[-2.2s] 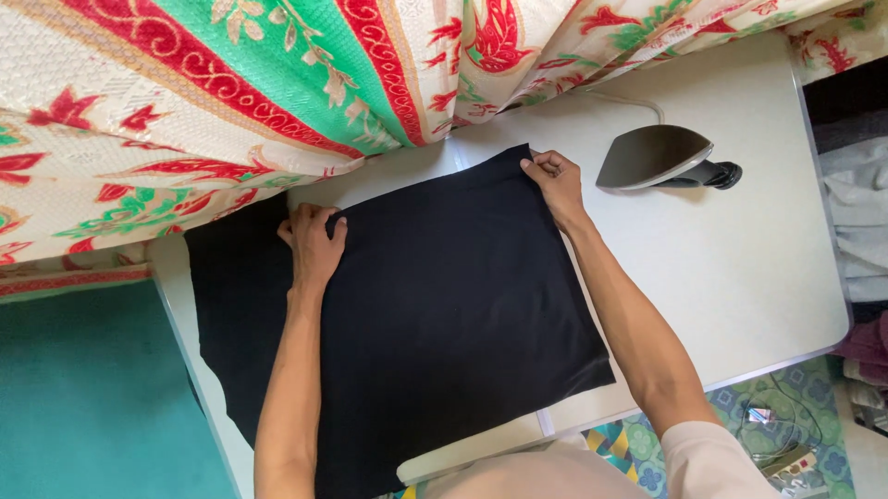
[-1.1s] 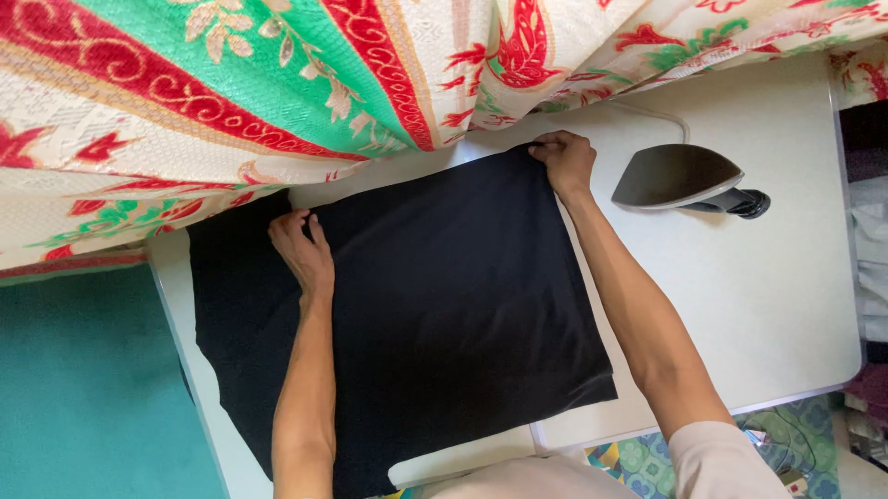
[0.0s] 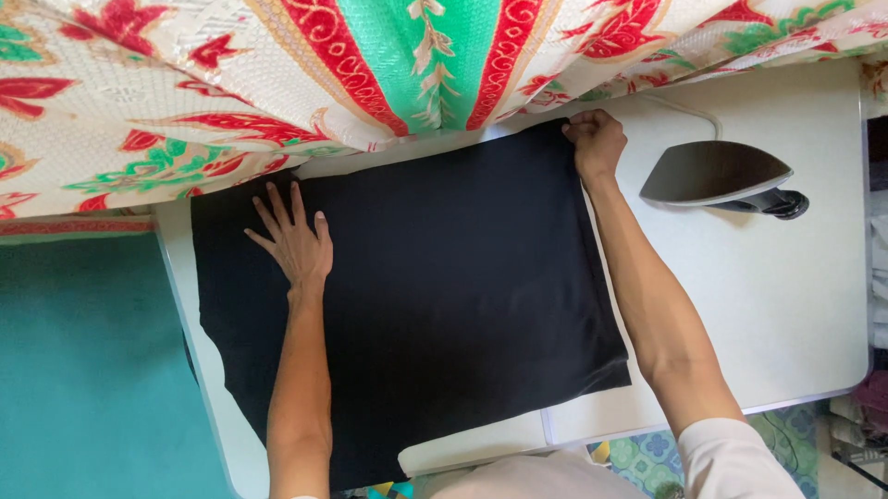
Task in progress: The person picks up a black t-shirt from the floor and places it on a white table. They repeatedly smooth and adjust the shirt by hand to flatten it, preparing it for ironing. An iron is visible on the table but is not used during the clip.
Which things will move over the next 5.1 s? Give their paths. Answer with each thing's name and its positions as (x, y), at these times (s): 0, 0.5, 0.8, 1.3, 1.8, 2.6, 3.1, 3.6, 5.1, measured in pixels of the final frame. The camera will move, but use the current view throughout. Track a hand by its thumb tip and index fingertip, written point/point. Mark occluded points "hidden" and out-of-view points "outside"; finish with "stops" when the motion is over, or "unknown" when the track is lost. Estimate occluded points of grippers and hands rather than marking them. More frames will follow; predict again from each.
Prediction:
black t-shirt: (409, 298) (410, 298) (403, 297) (406, 301) (402, 300) (400, 290) (389, 308) (376, 321) (423, 288)
left hand: (318, 212)/(294, 182) (317, 212)/(290, 183) (316, 227)/(296, 197) (369, 223)/(355, 190) (493, 182)/(509, 168) (536, 152)/(567, 120) (447, 177)/(446, 181) (400, 171)/(413, 149) (497, 88)/(485, 87)
right hand: (566, 127)/(569, 120) (567, 127)/(587, 109) (563, 172)/(579, 151) (513, 194)/(520, 158) (523, 235)/(519, 226) (577, 278)/(573, 268) (575, 338)/(573, 332) (571, 356)/(573, 351) (613, 357)/(608, 353)

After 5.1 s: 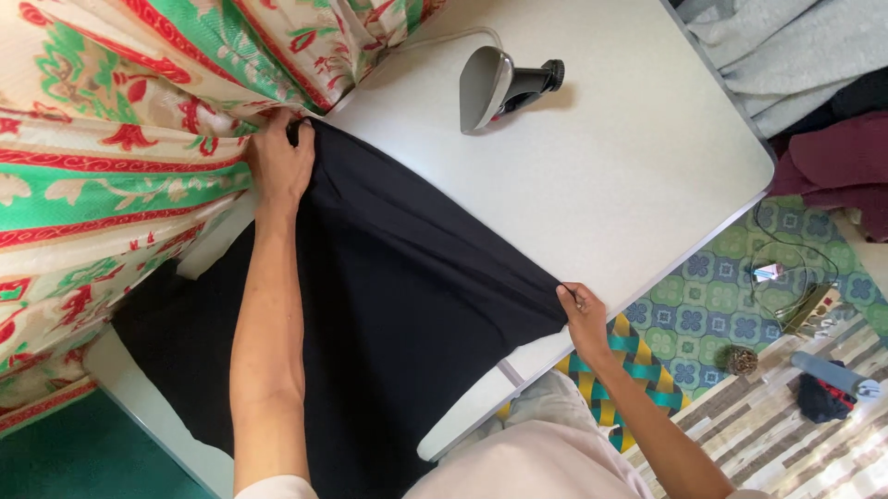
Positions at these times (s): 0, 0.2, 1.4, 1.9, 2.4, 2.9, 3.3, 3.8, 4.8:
black t-shirt: (337, 308) (340, 301) (337, 278) (339, 293) (342, 314) (346, 327) (342, 334) (350, 350) (361, 343)
left hand: (305, 119)/(299, 122) (318, 109)/(313, 114) (343, 87)/(340, 90) (365, 202)/(357, 183) (333, 415)/(297, 410) (333, 450)/(296, 445) (328, 471)/(297, 465) (339, 462)/(295, 462) (362, 393)/(333, 372)
right hand: (562, 288)/(558, 287) (562, 290)/(562, 286) (569, 290)/(579, 289) (556, 283)/(573, 277) (555, 281)/(568, 275) (471, 329)/(457, 294) (512, 336)/(514, 296) (478, 364)/(471, 320) (363, 388)/(344, 365)

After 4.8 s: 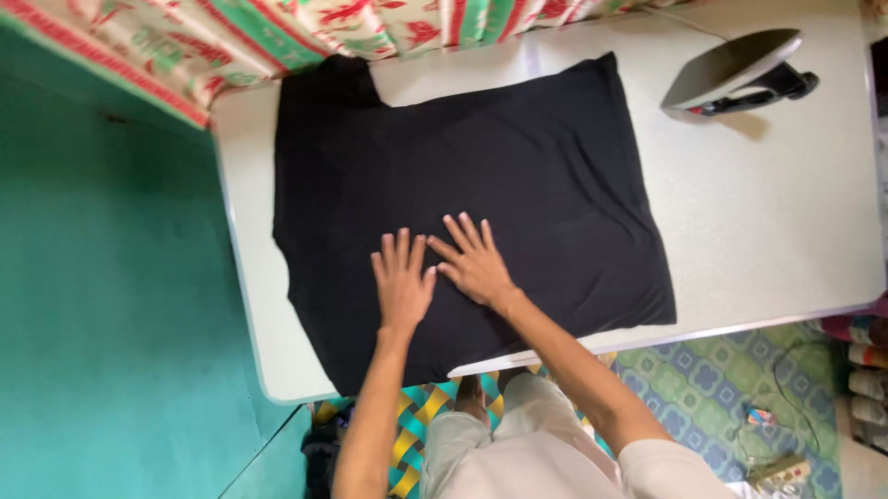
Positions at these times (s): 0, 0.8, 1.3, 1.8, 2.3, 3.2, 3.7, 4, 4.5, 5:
black t-shirt: (458, 225) (455, 213) (458, 216) (472, 217) (470, 219) (459, 212) (460, 205) (462, 204) (466, 217) (466, 214)
left hand: (433, 272)/(422, 237) (343, 196)/(315, 174) (421, 152)/(410, 118) (400, 130)/(393, 105) (386, 121)/(373, 119) (348, 209)/(321, 194) (342, 199)/(316, 183) (347, 170)/(334, 155) (413, 127)/(407, 109) (398, 119)/(392, 115)
right hand: (436, 268)/(429, 239) (576, 103)/(596, 71) (504, 134)/(501, 103) (592, 68)/(590, 60) (605, 53)/(611, 59) (610, 115)/(616, 116) (611, 86)/(623, 77) (595, 51)/(600, 52) (582, 49)/(587, 52) (597, 38)/(602, 33)

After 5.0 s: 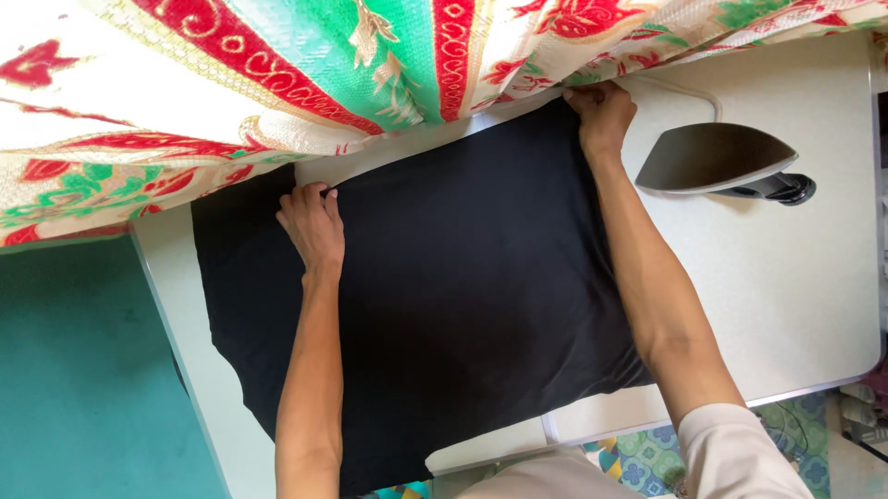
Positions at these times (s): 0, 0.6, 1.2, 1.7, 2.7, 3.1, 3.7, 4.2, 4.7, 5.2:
black t-shirt: (413, 302) (406, 294) (403, 290) (399, 292) (394, 290) (392, 298) (401, 304) (407, 309) (397, 319) (416, 329)
left hand: (333, 193)/(324, 190) (348, 247)/(323, 217) (297, 266)/(261, 240) (309, 352)/(276, 333) (310, 351)/(277, 327) (397, 364)/(382, 333) (388, 424)/(369, 395) (358, 437)/(333, 414) (321, 450)/(288, 431) (414, 463)/(409, 457)
right hand: (565, 93)/(572, 86) (552, 144)/(563, 114) (532, 199)/(539, 159) (600, 249)/(604, 238) (535, 241)/(556, 195) (460, 327)/(459, 289) (442, 398)/(445, 360) (482, 396)/(493, 364) (601, 405)/(626, 379) (640, 405)/(642, 407)

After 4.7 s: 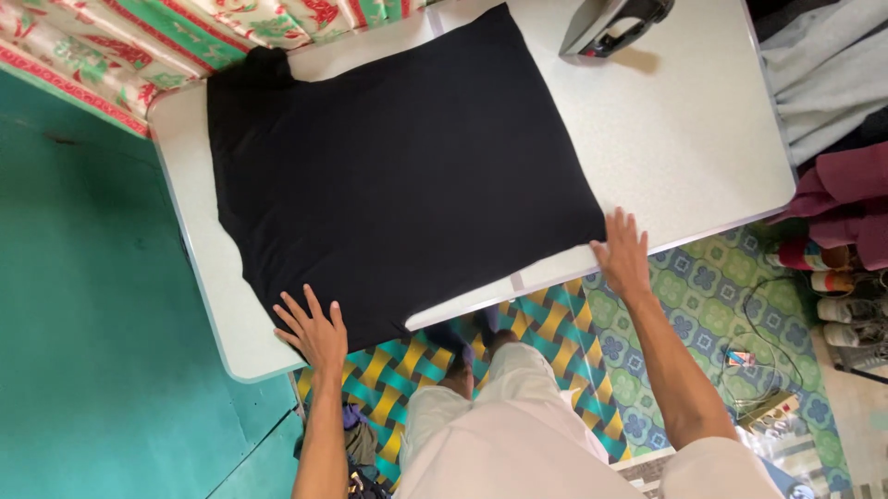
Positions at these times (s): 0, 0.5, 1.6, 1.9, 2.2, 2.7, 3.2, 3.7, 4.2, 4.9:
left hand: (338, 304)/(308, 286) (424, 311)/(419, 307) (462, 275)/(433, 248) (464, 274)/(434, 247) (517, 246)/(509, 218) (535, 255)/(509, 214) (527, 259)/(496, 218) (368, 287)/(353, 269) (335, 307)/(303, 295) (289, 287)/(266, 264)
right hand: (588, 243)/(605, 213) (623, 234)/(624, 235) (586, 232)/(608, 196) (598, 231)/(609, 197) (593, 232)/(601, 188) (561, 223)/(571, 187) (518, 223)/(512, 195) (428, 259)/(415, 230) (540, 179)/(559, 154) (391, 238)/(385, 210)

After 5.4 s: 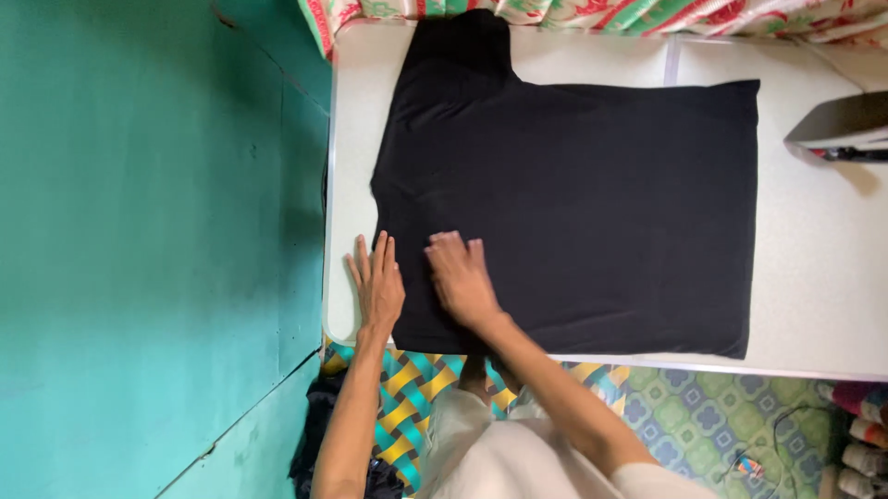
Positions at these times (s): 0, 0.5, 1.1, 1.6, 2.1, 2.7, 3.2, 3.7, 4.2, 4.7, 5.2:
left hand: (395, 265)/(391, 238) (388, 266)/(388, 236) (429, 272)/(412, 241) (459, 272)/(438, 243) (503, 308)/(492, 274) (483, 278)/(472, 246) (438, 237)/(435, 207) (427, 209)/(399, 181) (413, 173)/(396, 142) (395, 142)/(395, 118) (441, 131)/(426, 90)
right hand: (434, 274)/(426, 243) (615, 282)/(630, 252) (665, 304)/(683, 274) (690, 300)/(719, 271) (705, 281)/(727, 253) (612, 262)/(618, 232) (477, 239)/(477, 207) (675, 209)/(699, 183) (441, 187)/(436, 156) (628, 152)/(652, 123) (480, 156)/(479, 123)

